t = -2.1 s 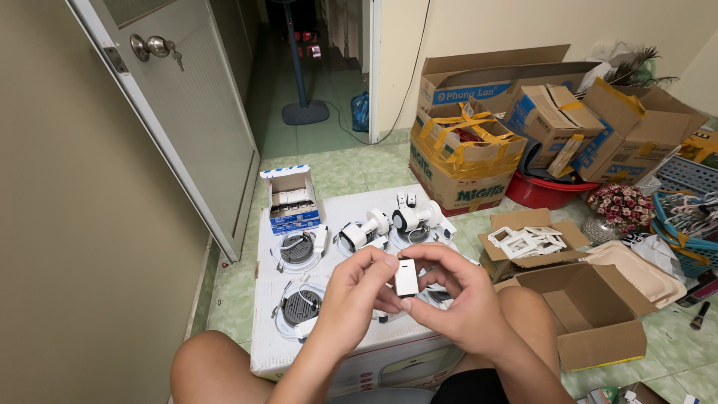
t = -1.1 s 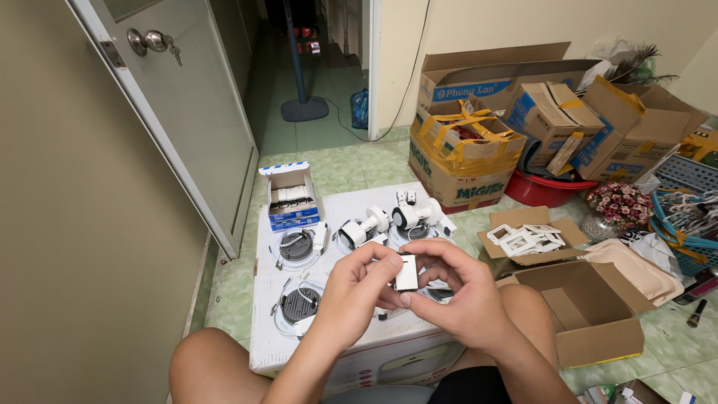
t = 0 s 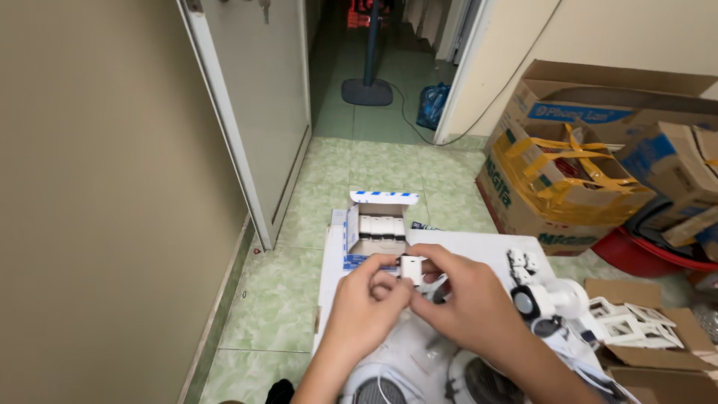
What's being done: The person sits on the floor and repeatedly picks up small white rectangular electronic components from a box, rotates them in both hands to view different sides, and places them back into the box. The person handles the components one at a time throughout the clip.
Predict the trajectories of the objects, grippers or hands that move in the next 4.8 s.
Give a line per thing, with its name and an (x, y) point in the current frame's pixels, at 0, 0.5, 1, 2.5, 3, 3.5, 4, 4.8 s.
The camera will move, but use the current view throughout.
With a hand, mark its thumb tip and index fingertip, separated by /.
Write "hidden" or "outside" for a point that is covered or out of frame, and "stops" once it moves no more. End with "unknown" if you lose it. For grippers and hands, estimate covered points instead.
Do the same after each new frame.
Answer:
white rectangular switch module: (411, 269) (358, 236) (360, 241) hidden hidden hidden hidden hidden
white rectangular switch module: (516, 258) (516, 258) (516, 258) hidden (520, 235) (632, 401) outside outside
left hand: (407, 283)/(403, 268) (344, 268)/(336, 240) (350, 271)/(344, 241) (366, 300)/(347, 272) (440, 353)/(439, 341) outside/(607, 380) outside outside
right hand: (417, 297)/(407, 255) (361, 251)/(356, 225) (359, 252)/(354, 232) (513, 257)/(506, 252) (528, 242)/(521, 227) outside outside outside

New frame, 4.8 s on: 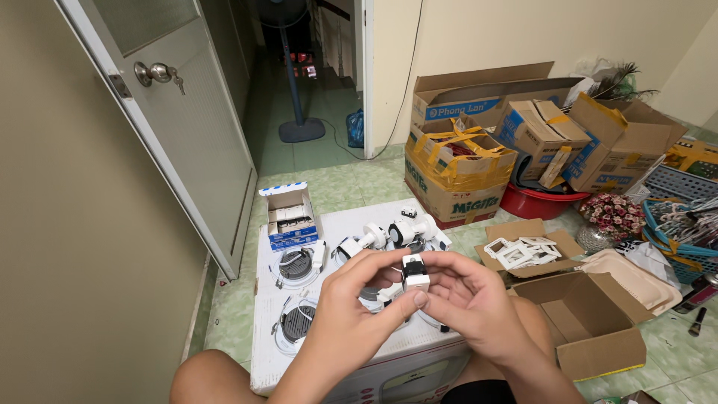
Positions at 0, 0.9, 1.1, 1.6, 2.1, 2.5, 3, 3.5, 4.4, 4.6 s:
right hand: (419, 301)/(418, 262) (422, 293)/(412, 255) (419, 299)/(415, 254) (434, 288)/(416, 251) (421, 293)/(415, 257) (416, 297)/(412, 256) (424, 288)/(413, 259) (416, 300)/(410, 255) stops

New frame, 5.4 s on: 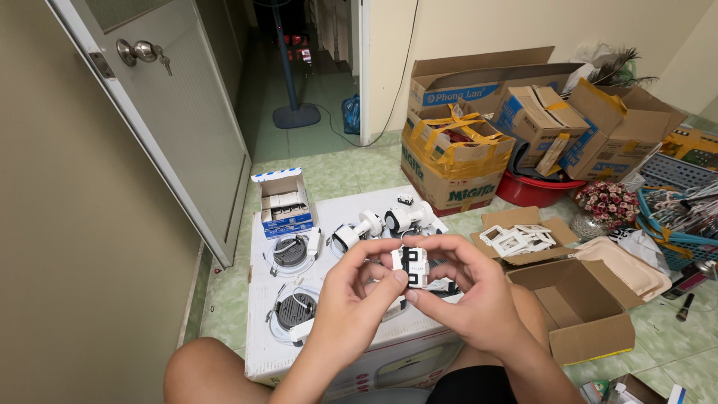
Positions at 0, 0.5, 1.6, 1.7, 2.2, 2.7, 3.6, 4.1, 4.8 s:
white rectangular switch module: (411, 267) (411, 267) (410, 263) (412, 264) (412, 266) (413, 270) (408, 271) (403, 275) (315, 224)
left hand: (401, 277)/(402, 247) (416, 288)/(400, 248) (413, 282)/(401, 248) (414, 283)/(403, 249) (405, 282)/(405, 247) (399, 277)/(417, 262) (407, 283)/(403, 270) (390, 259)/(401, 272) (317, 235)/(315, 226)
right hand: (408, 293)/(416, 247) (412, 288)/(413, 243) (409, 288)/(412, 240) (408, 288)/(411, 244) (407, 293)/(417, 245) (406, 293)/(415, 248) (408, 291)/(411, 252) (402, 297)/(405, 252) (322, 239)/(309, 210)

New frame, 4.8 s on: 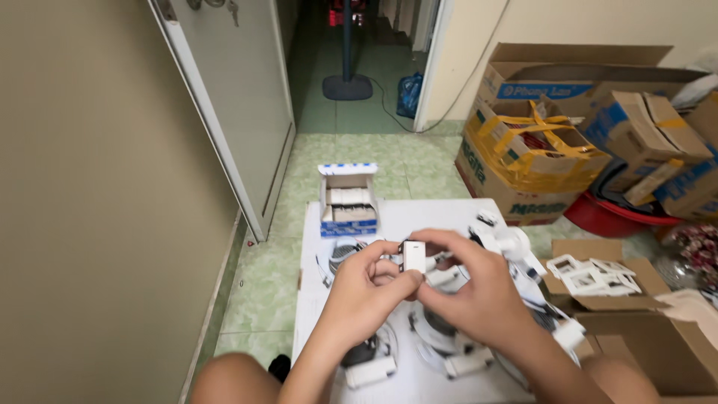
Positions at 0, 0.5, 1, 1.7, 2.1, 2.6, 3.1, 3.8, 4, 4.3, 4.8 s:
white rectangular switch module: (413, 257) (342, 207) (333, 210) stops
white rectangular switch module: (486, 219) (486, 219) (486, 219) (482, 210) (484, 198) (440, 278) (487, 306) (529, 336) stops
left hand: (416, 275)/(411, 259) (316, 231)/(305, 216) (327, 238)/(316, 216) (320, 236)/(306, 218) (317, 241)/(307, 234) (463, 297)/(438, 264) (525, 364)/(515, 288) outside/(568, 318) outside/(575, 327) outside/(584, 338) outside/(591, 352)
right hand: (422, 282)/(411, 239) (343, 219)/(342, 196) (336, 223)/(335, 200) (479, 216)/(472, 200) (481, 204)/(479, 187) (456, 299)/(459, 266) (538, 356)/(518, 319) (551, 380)/(539, 320) (549, 384)/(544, 319) (558, 378)/(544, 321) (561, 363)/(528, 330)

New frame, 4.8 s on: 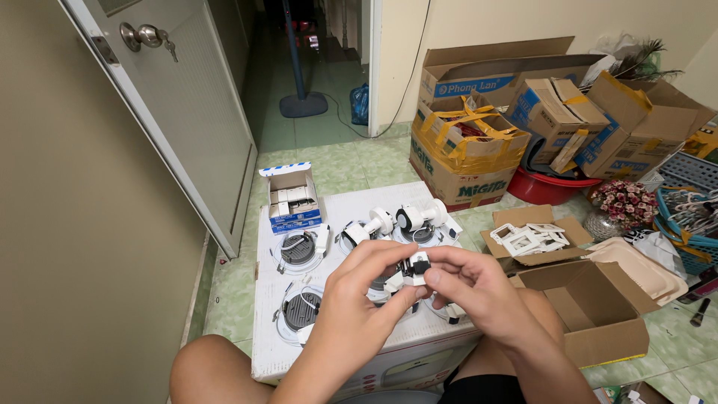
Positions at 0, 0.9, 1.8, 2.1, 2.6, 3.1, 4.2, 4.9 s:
left hand: (418, 287)/(417, 249) (425, 291)/(417, 245) (420, 284)/(412, 245) (420, 282)/(416, 248) (420, 287)/(418, 254) (415, 282)/(410, 245) (408, 280)/(407, 252) (407, 278)/(403, 251)
right hand: (428, 274)/(411, 259) (435, 289)/(420, 245) (420, 290)/(420, 250) (422, 290)/(417, 248) (423, 286)/(416, 253) (416, 294)/(412, 248) (407, 294)/(411, 248) (411, 292)/(418, 249)

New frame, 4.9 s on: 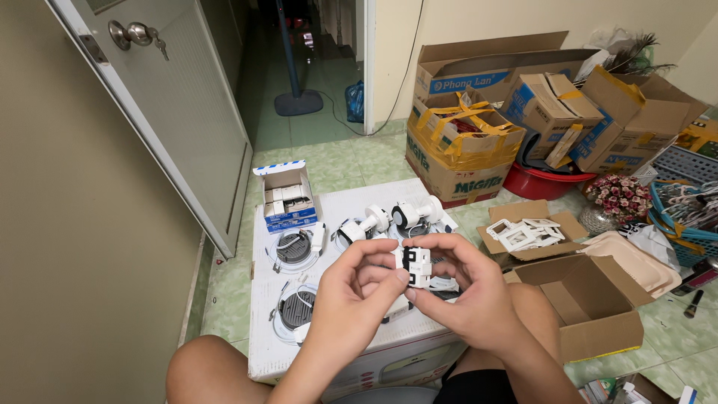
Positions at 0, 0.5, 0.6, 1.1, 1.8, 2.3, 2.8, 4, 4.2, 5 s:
white rectangular switch module: (414, 267) (412, 267) (411, 267) (409, 266) (412, 265) (412, 265) (397, 271) (322, 219) (310, 213) (282, 201)
left hand: (404, 276)/(399, 249) (414, 284)/(401, 248) (412, 284)/(402, 247) (419, 286)/(403, 249) (403, 279)/(400, 249) (393, 276)/(398, 253) (387, 257)/(389, 248) (312, 207)/(314, 199) (305, 213)/(303, 195) (259, 221)/(246, 213)
right hand: (407, 290)/(414, 246) (408, 286)/(410, 244) (411, 288)/(410, 244) (412, 285)/(408, 246) (404, 295)/(410, 246) (401, 294)/(410, 245) (394, 293)/(396, 248) (320, 237)/(320, 205) (308, 232)/(308, 200) (284, 210)/(284, 193)

